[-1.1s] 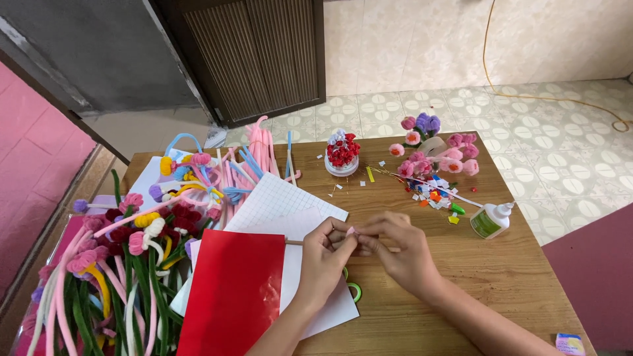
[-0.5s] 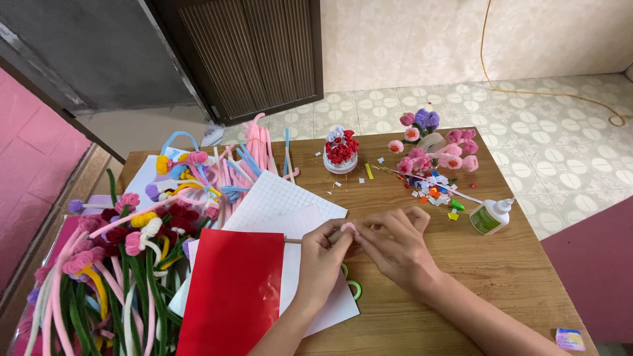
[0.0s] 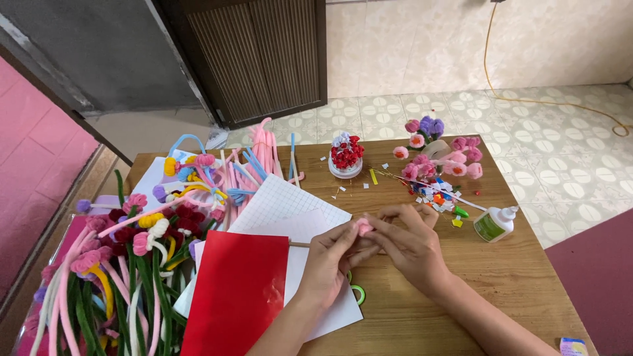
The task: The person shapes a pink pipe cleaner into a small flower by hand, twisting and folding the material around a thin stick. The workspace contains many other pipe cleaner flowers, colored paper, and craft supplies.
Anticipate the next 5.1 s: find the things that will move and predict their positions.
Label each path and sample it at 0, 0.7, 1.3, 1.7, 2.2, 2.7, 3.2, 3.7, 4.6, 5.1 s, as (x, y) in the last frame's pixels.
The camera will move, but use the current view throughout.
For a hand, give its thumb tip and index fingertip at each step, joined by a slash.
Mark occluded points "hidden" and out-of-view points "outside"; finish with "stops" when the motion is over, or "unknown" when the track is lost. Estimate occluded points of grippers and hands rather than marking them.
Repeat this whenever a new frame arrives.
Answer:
left hand: (357, 228)/(370, 224) (363, 237)/(369, 233) (361, 230)/(370, 226) (367, 235)/(374, 229) (348, 224)/(357, 220) (360, 232)/(365, 227) (354, 228)/(359, 218) (356, 230)/(362, 233) (369, 235)/(371, 218) (368, 234)/(376, 217)
right hand: (371, 232)/(365, 219) (370, 238)/(363, 231) (370, 235)/(373, 224) (370, 232)/(371, 232) (371, 237)/(374, 214) (366, 238)/(368, 228) (362, 245)/(367, 226) (362, 243)/(365, 225) (373, 234)/(379, 229) (376, 233)/(379, 234)

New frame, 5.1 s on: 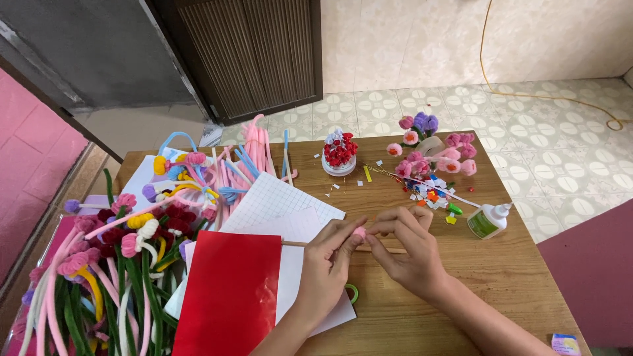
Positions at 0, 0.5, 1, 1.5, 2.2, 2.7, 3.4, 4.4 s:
small pink pipe cleaner flower: (359, 232) (358, 231) (358, 233) (360, 235) (356, 233) (360, 233) (358, 231) (362, 216)
left hand: (359, 235)/(368, 217) (362, 237)/(362, 221) (358, 239)/(361, 225) (359, 242)/(361, 230) (359, 239)/(359, 226) (366, 244)/(370, 230) (358, 237)/(358, 218) (314, 227)/(310, 196)
right hand: (368, 233)/(371, 235) (366, 234)/(371, 232) (364, 238)/(370, 232) (370, 240)/(374, 239) (364, 235)/(370, 231) (370, 233)/(374, 236) (366, 239)/(367, 220) (368, 222)/(367, 217)

